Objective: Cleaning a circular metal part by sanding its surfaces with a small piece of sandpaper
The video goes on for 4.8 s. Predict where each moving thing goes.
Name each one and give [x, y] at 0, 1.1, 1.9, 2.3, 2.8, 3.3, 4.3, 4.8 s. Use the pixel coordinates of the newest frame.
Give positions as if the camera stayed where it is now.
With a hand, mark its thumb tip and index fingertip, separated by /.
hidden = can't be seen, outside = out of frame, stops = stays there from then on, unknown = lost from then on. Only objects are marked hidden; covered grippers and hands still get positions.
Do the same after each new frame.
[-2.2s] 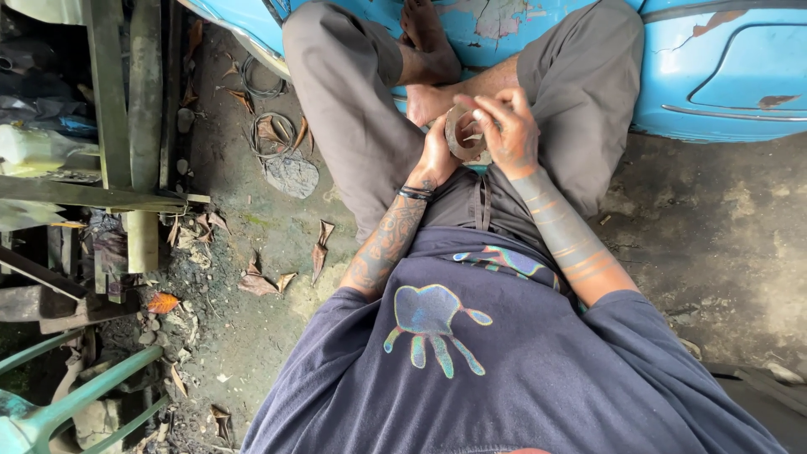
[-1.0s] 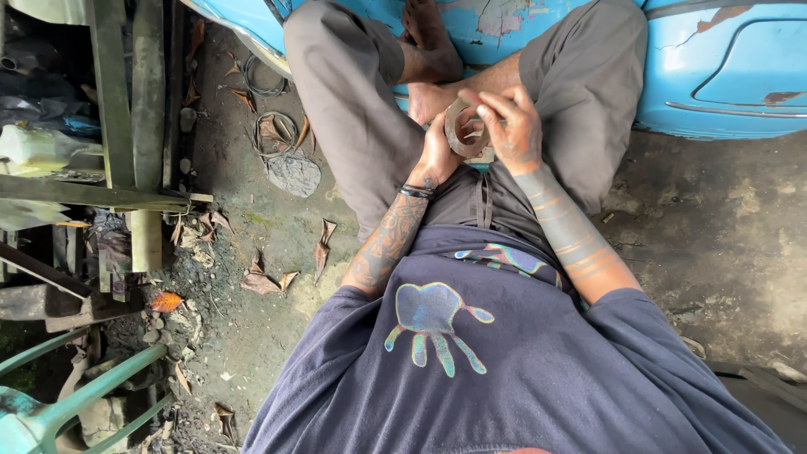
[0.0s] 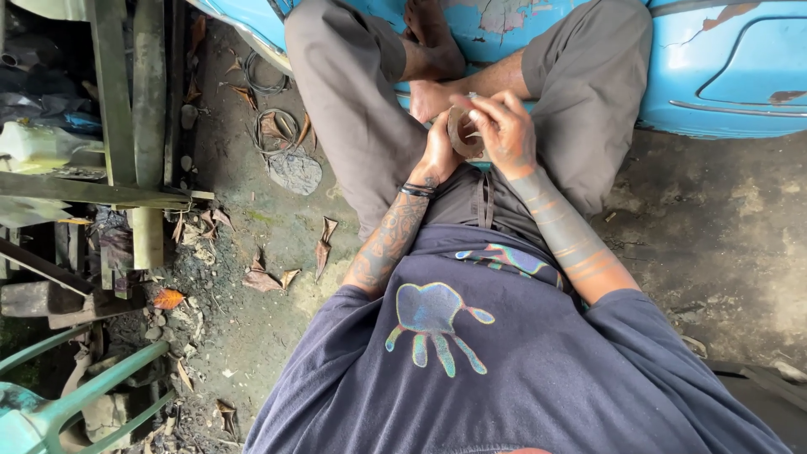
flat metal ring with tabs: [469, 129] [469, 131] [469, 135] [471, 133] [466, 128] [464, 123] [463, 133] [455, 143]
red sanding stick with sandpaper: [477, 106] [473, 111] [476, 109] [481, 104] [471, 119] [468, 119] [518, 85] [526, 106]
left hand: [450, 107]/[475, 112] [455, 110]/[479, 115] [455, 110]/[478, 118] [456, 110]/[485, 116] [444, 111]/[469, 114] [443, 112]/[468, 103] [441, 118]/[474, 116] [423, 105]/[481, 133]
right hand: [470, 113]/[469, 101] [466, 118]/[465, 107] [470, 116]/[471, 104] [481, 113]/[483, 101] [464, 123]/[463, 114] [460, 124]/[459, 113] [516, 88]/[518, 80] [526, 107]/[504, 93]

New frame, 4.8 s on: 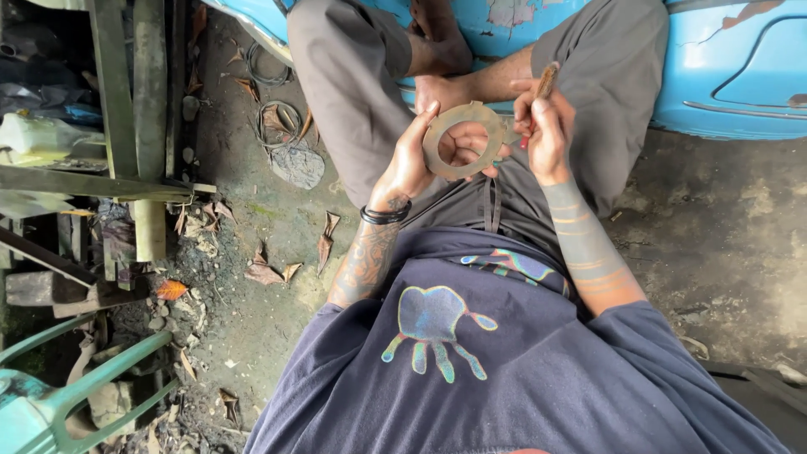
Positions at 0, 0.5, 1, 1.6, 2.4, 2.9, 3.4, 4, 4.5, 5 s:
flat metal ring with tabs: [464, 141] [484, 110] [473, 92] [487, 116] stops
red sanding stick with sandpaper: [538, 101] [551, 108] [558, 71] [493, 121] [492, 113] [522, 91] [512, 102] [521, 94] [500, 111] [515, 97]
left hand: [430, 102]/[491, 131] [420, 91]/[487, 111] [453, 118]/[461, 100] [468, 128]/[476, 116] [465, 127]/[471, 111] [467, 127]/[473, 107] [469, 126]/[475, 106] [465, 123]/[468, 102] [463, 124]/[468, 105] [464, 127]/[473, 111]
right hand: [539, 102]/[515, 87] [527, 98]/[523, 104] [533, 90]/[548, 71] [467, 122]/[469, 111] [464, 115]/[466, 107] [496, 92]/[500, 78] [485, 105]/[486, 92] [493, 93]/[498, 81] [468, 113]/[471, 103] [487, 96]/[491, 83]

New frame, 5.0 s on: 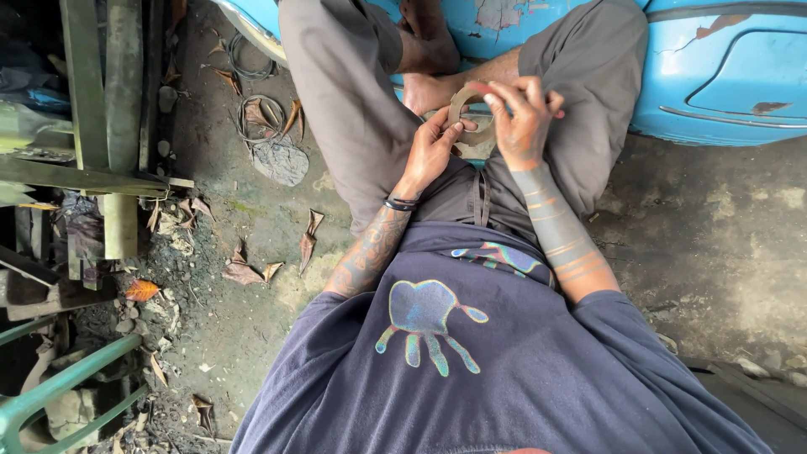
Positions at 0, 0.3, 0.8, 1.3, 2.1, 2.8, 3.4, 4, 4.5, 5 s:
red sanding stick with sandpaper: [511, 98] [500, 103] [511, 102] [493, 112] [503, 104] [496, 111] [512, 97] [506, 103] [511, 98] [495, 109]
right hand: [484, 96]/[488, 84] [474, 105]/[477, 92] [485, 100]/[487, 89] [469, 114]/[469, 103] [477, 106]/[478, 93] [468, 114]/[471, 102] [487, 96]/[490, 84] [477, 101]/[483, 90] [488, 95]/[491, 86] [472, 113]/[474, 102]

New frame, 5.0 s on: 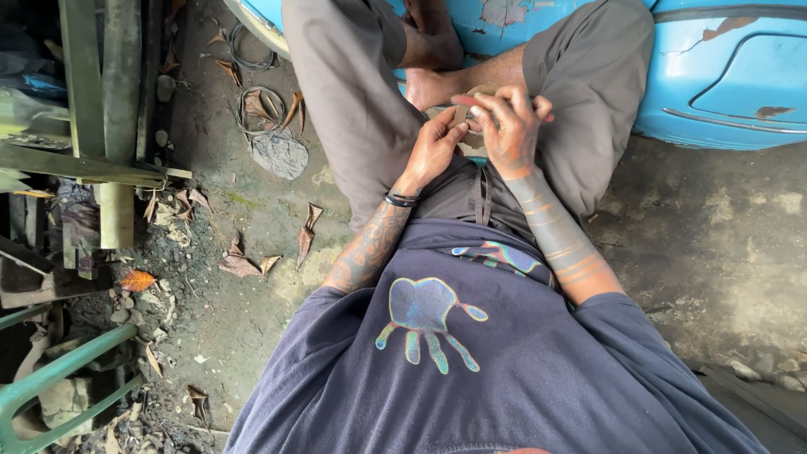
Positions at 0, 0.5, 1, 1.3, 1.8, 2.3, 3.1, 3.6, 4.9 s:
red sanding stick with sandpaper: [497, 106] [503, 102] [521, 95] [517, 95] [514, 99] [495, 110] [502, 106] [521, 100] [514, 100]
left hand: [464, 127]/[472, 119] [466, 127]/[476, 114] [463, 127]/[471, 111] [465, 127]/[474, 111] [462, 123]/[470, 105] [457, 120]/[462, 101] [462, 122]/[471, 108] [464, 123]/[472, 105] [464, 130]/[474, 112]
right hand: [474, 110]/[475, 98] [478, 104]/[480, 90] [497, 88]/[501, 80] [493, 90]/[497, 81] [487, 95]/[492, 87] [464, 108]/[470, 99] [476, 107]/[477, 97] [491, 92]/[496, 84] [489, 96]/[494, 86]

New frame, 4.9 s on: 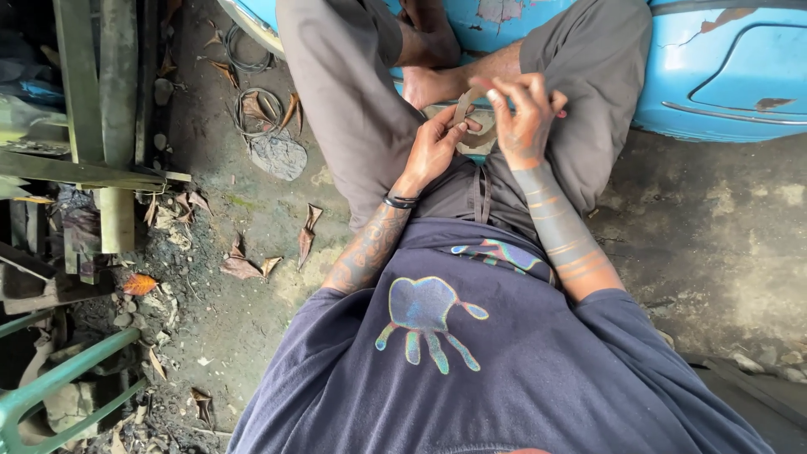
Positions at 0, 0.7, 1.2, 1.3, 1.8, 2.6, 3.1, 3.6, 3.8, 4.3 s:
red sanding stick with sandpaper: [512, 96] [523, 90] [509, 100] [494, 109] [513, 94] [522, 90] [519, 93] [496, 108] [518, 92] [498, 106]
right hand: [487, 93]/[492, 82] [499, 86]/[505, 77] [481, 103]/[485, 91] [467, 111]/[470, 101] [487, 91]/[491, 80] [495, 86]/[499, 76] [496, 90]/[500, 80] [470, 110]/[471, 100] [494, 87]/[499, 78] [467, 107]/[471, 99]

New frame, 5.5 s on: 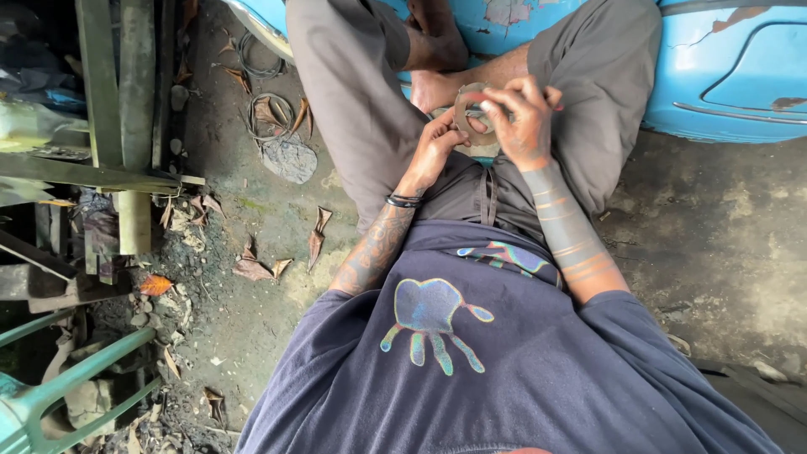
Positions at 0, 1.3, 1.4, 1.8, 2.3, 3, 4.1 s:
red sanding stick with sandpaper: [507, 101] [500, 104] [512, 98] [517, 95] [513, 95] [522, 91] [521, 94]
left hand: [461, 137]/[477, 108] [454, 118]/[466, 99] [454, 118]/[465, 97] [452, 117]/[461, 95] [454, 117]/[460, 99] [460, 119]/[468, 98] [460, 121]/[469, 104]
right hand: [482, 103]/[485, 92] [477, 109]/[480, 100] [486, 100]/[487, 89] [489, 92]/[494, 83] [485, 96]/[490, 85] [499, 93]/[504, 83] [496, 95]/[500, 83]

